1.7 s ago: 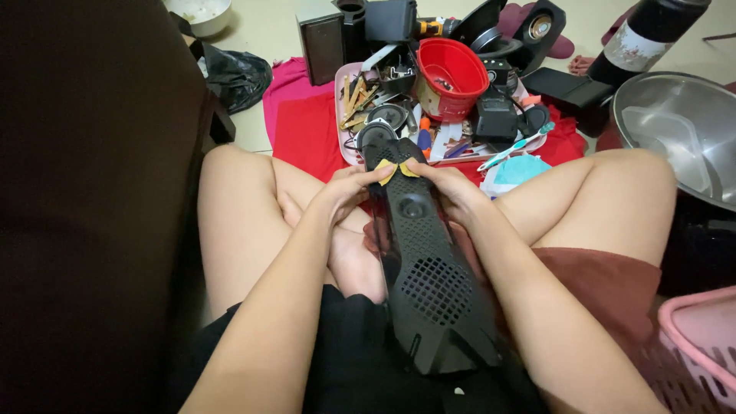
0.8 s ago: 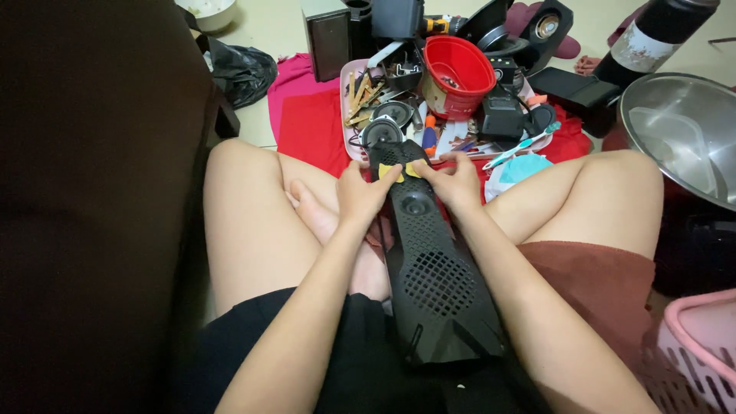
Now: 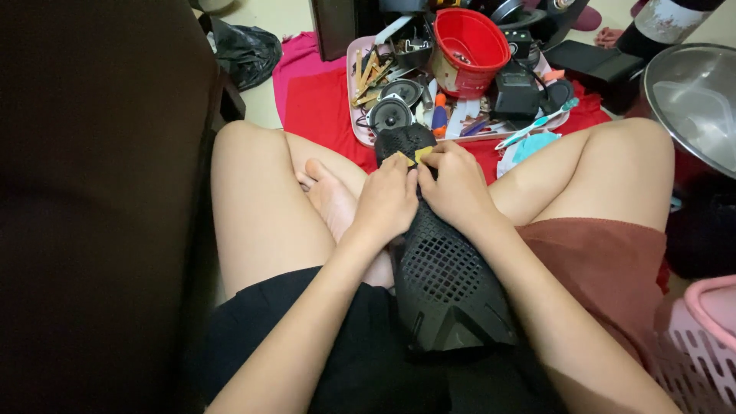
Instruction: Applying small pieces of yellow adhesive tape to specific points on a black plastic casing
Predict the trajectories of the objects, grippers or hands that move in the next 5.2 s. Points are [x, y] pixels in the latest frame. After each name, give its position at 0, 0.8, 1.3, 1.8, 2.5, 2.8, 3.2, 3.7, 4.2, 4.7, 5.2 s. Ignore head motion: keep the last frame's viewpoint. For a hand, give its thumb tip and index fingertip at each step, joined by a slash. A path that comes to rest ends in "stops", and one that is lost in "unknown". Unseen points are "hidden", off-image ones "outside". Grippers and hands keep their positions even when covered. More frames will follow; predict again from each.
small yellow tape piece: [398, 158] hidden hidden hidden [393, 141] [391, 150] [390, 148] [388, 145] [386, 163] [389, 147] hidden
small yellow tape piece: [423, 153] [414, 136] [415, 145] [416, 155] [425, 139] [426, 144] [426, 142] [426, 141] [422, 144] [424, 145] [420, 149]
left hand: [412, 175]/[409, 171] [412, 167]/[404, 137] [412, 171]/[406, 147] [410, 186]/[405, 157] [414, 162]/[389, 139] [400, 160]/[394, 152] [398, 156]/[399, 154] [410, 153]/[388, 143] [398, 151]/[394, 160] [403, 150]/[387, 144] [396, 154]/[391, 175]
right hand: [420, 169]/[421, 161] [403, 141]/[416, 136] [417, 156]/[422, 160] [412, 168]/[419, 156] [411, 149]/[426, 140] [429, 146]/[426, 146] [421, 153]/[422, 151] [415, 155]/[427, 141] [422, 155]/[423, 148] [429, 156]/[428, 145] [422, 156]/[422, 154]

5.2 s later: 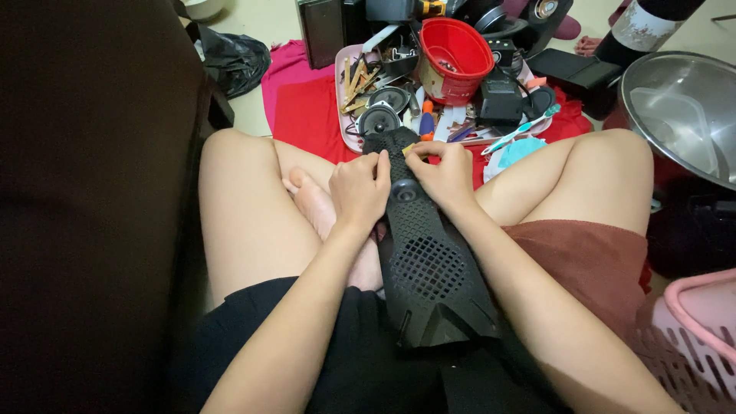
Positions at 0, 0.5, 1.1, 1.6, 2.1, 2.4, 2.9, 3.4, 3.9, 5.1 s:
small yellow tape piece: hidden hidden hidden [375, 147] [372, 159] [370, 166] [368, 163] hidden hidden hidden
small yellow tape piece: [408, 149] [409, 140] [404, 146] [418, 143] [421, 146] [423, 147] [426, 150] [420, 147] [413, 144] [406, 145]
left hand: [385, 154]/[380, 175] [392, 148]/[376, 146] [388, 153]/[387, 160] [395, 148]/[373, 146] [379, 150]/[382, 158] [382, 158]/[374, 157] [376, 157]/[373, 156] [389, 161]/[389, 161] [386, 150]/[390, 150] [388, 152]/[381, 150]
right hand: [410, 156]/[410, 154] [401, 155]/[412, 141] [403, 154]/[405, 149] [418, 152]/[421, 147] [417, 154]/[434, 146] [415, 151]/[427, 160] [409, 149]/[421, 161] [409, 154]/[423, 152] [412, 151]/[413, 150] [408, 152]/[407, 145]

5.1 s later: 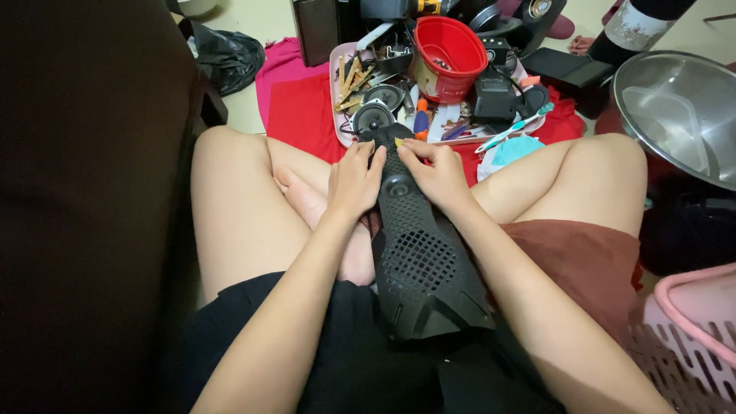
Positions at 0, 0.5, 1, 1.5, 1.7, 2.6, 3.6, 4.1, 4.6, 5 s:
small yellow tape piece: [399, 143] [399, 142] [407, 138] [404, 145] [403, 145] [400, 142] [414, 136] [400, 148] stops
left hand: [381, 149]/[374, 148] [376, 149]/[376, 169] [383, 149]/[369, 147] [382, 150]/[379, 158] [381, 151]/[378, 160] [380, 139]/[365, 144] [355, 149]/[355, 153] [353, 152]/[355, 158] [369, 145]/[372, 144] [372, 144]/[376, 151]
right hand: [401, 150]/[400, 143] [402, 150]/[401, 145] [405, 149]/[409, 143] [405, 148]/[404, 151] [406, 146]/[407, 151] [402, 137]/[416, 144] [409, 125]/[410, 142] [398, 139]/[410, 154] [400, 142]/[420, 143] [402, 148]/[412, 147]

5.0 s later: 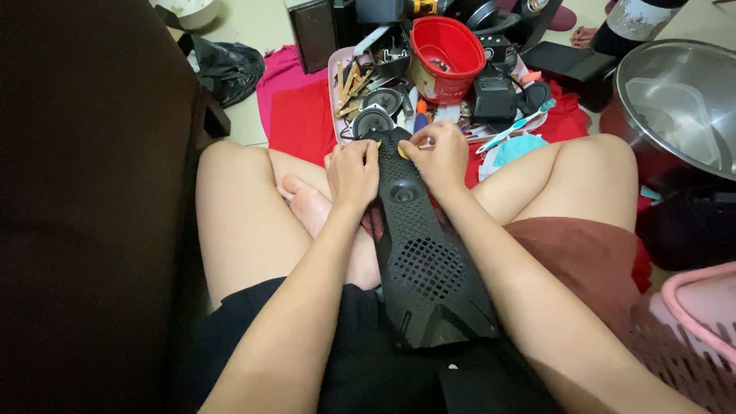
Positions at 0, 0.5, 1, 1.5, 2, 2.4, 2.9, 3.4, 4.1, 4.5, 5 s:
small yellow tape piece: [403, 151] [395, 145] [392, 142] [389, 136] hidden hidden hidden hidden hidden hidden [389, 132]
right hand: [403, 146]/[413, 145] [398, 146]/[404, 145] [387, 161]/[397, 151] [380, 147]/[393, 137] [379, 148]/[395, 139] [379, 147]/[389, 150] [378, 147]/[389, 151] [376, 148]/[390, 147] [374, 145]/[390, 152] [378, 148]/[390, 154] [378, 141]/[391, 151]

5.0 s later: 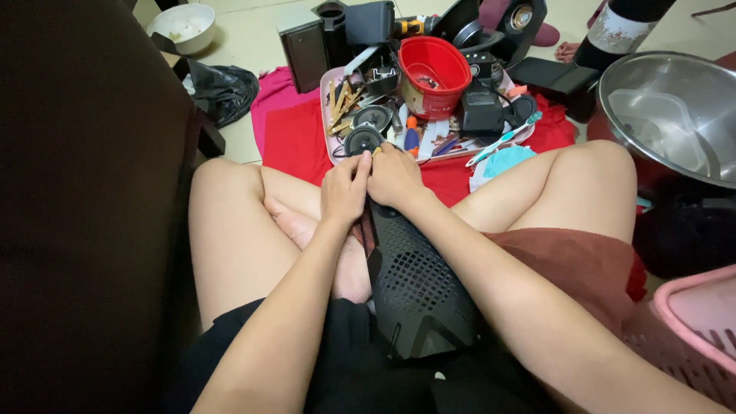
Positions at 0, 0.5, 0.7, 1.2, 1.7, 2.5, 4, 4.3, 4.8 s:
black perforated plastic casing: [411, 250] [411, 248] [408, 251] [411, 250] [410, 253] [412, 259] [413, 265] stops
left hand: [367, 154]/[372, 165] [365, 156]/[373, 164] [364, 158]/[368, 161] [368, 157]/[372, 172] [365, 161]/[371, 166] [359, 159]/[368, 179] stops
right hand: [366, 160]/[380, 168] [368, 160]/[378, 165] [368, 168]/[378, 165] [367, 162]/[379, 168] [369, 164]/[379, 169] [369, 171]/[381, 173] [373, 183]/[386, 171] stops

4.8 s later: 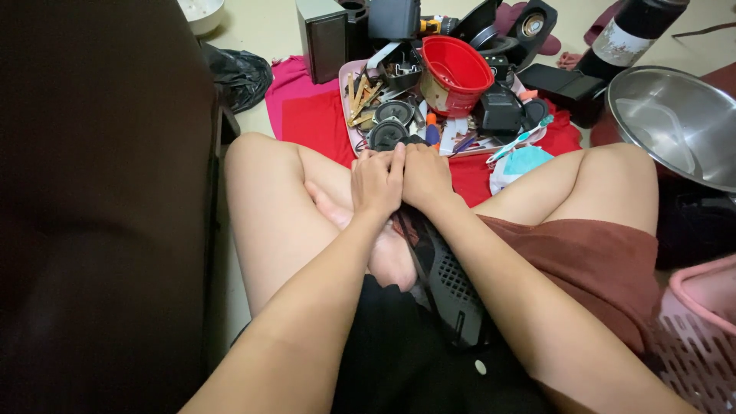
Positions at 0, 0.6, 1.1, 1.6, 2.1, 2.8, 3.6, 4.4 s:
left hand: [399, 147]/[404, 166] [400, 147]/[403, 165] [403, 145]/[400, 167] [400, 147]/[401, 167] [404, 149]/[392, 146] [402, 144]/[396, 155] [403, 146]/[392, 158] [404, 145]/[393, 148]
right hand: [402, 163]/[408, 159] [404, 168]/[410, 157] [404, 171]/[407, 160] [402, 168]/[404, 161] [397, 180]/[402, 153] [397, 175]/[404, 160] [404, 170]/[407, 159] [401, 154]/[416, 164]

